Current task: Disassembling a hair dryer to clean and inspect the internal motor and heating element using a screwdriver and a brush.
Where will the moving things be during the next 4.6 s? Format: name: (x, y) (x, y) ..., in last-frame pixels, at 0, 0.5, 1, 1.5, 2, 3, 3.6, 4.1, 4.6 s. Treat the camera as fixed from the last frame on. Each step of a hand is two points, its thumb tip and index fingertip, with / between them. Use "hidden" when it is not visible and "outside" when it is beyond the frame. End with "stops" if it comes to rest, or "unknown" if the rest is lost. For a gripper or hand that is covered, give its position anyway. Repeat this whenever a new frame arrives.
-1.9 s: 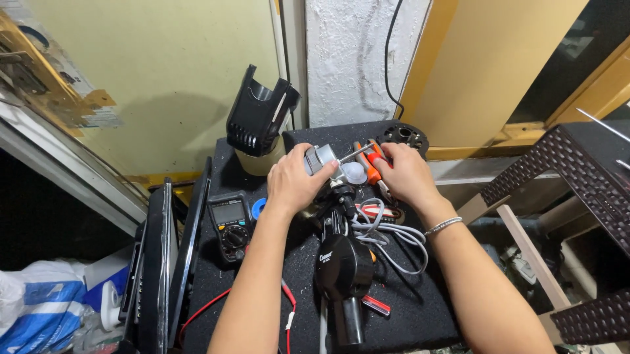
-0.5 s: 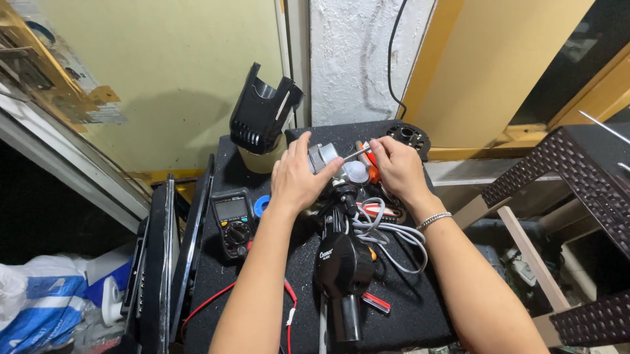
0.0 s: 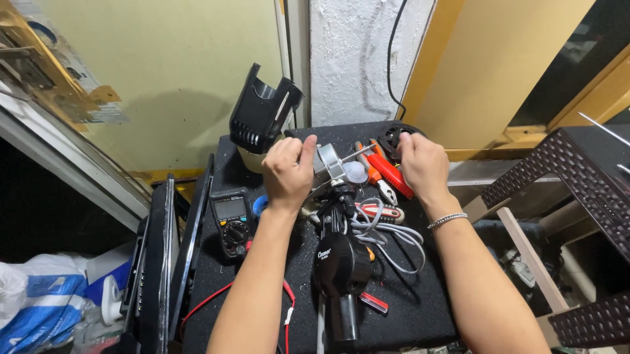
orange-handled paintbrush: (371, 254) (371, 254) hidden hidden hidden (420, 270) (371, 156) (387, 170) (380, 176)
left hand: (316, 138)/(300, 168) (339, 161)/(314, 126) (343, 159)/(316, 142) (339, 156)/(315, 140) (339, 155)/(318, 142) (322, 148)/(313, 140) (318, 156)/(315, 144) stops
right hand: (404, 135)/(400, 150) (384, 148)/(384, 145) (387, 295)/(373, 272) (378, 291)/(377, 280) (383, 281)/(389, 264) (431, 276)/(427, 268) (363, 152)/(359, 149) (378, 165)/(383, 173) (371, 172)/(376, 181)

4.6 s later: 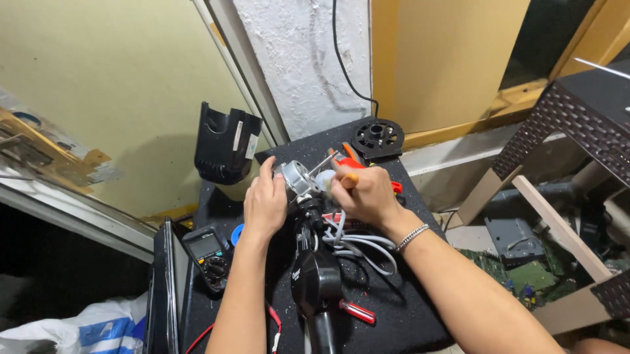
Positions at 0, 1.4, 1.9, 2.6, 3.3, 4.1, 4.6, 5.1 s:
orange-handled paintbrush: (345, 181) (362, 148) (353, 159) (352, 155) (347, 138) (322, 175) stops
right hand: (330, 181)/(337, 188) (364, 141)/(357, 141) (366, 143)/(353, 155) (357, 148)/(350, 148) (345, 148)/(347, 131) (338, 158)/(327, 140) (332, 158)/(324, 153) (334, 157)/(323, 147)

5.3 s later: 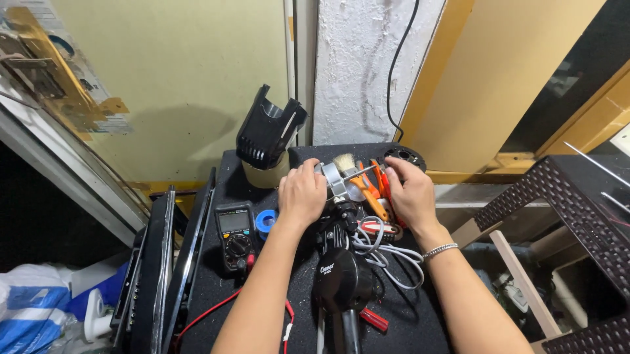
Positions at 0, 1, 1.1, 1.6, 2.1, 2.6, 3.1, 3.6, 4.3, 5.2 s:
red-handled pliers: (385, 187) (385, 187) (385, 187) (385, 187) (385, 187) (387, 182) (391, 168) (386, 179) (384, 179) (382, 183)
right hand: (391, 169)/(385, 158) (370, 168)/(367, 171) (371, 168)/(365, 167) (372, 172)/(366, 161) (381, 173)/(384, 165) (390, 189)/(393, 173) (392, 172)/(389, 162) (387, 184)/(388, 180) (383, 186)/(388, 181) (380, 190)/(386, 189)

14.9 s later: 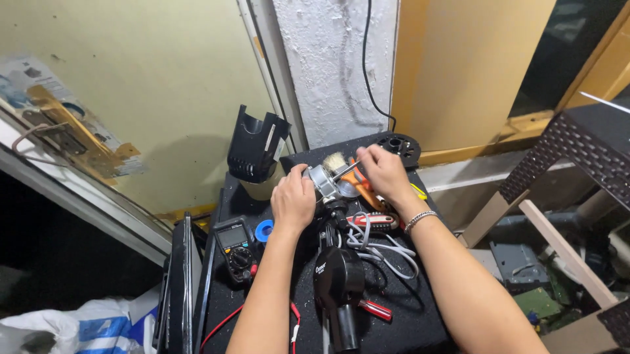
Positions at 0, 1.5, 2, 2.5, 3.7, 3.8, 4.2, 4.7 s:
orange-handled paintbrush: (350, 179) (350, 179) (352, 184) (368, 187) (361, 189) (361, 186) (368, 180) (379, 171)
silver motor with shaft and black housing: (321, 184) (297, 188) (297, 188) (297, 188) (328, 181) (326, 181) (322, 177) (318, 176)
left hand: (304, 179)/(306, 167) (268, 226)/(270, 224) (216, 279)/(223, 299) (232, 292)/(210, 275) (323, 173)/(314, 160) stops
right hand: (361, 151)/(361, 162) (357, 196)/(355, 189) (357, 190)/(362, 186) (383, 182)/(387, 182) (354, 189)/(350, 179) (354, 187)/(349, 183) (365, 182)/(358, 179) (386, 164)/(380, 161)

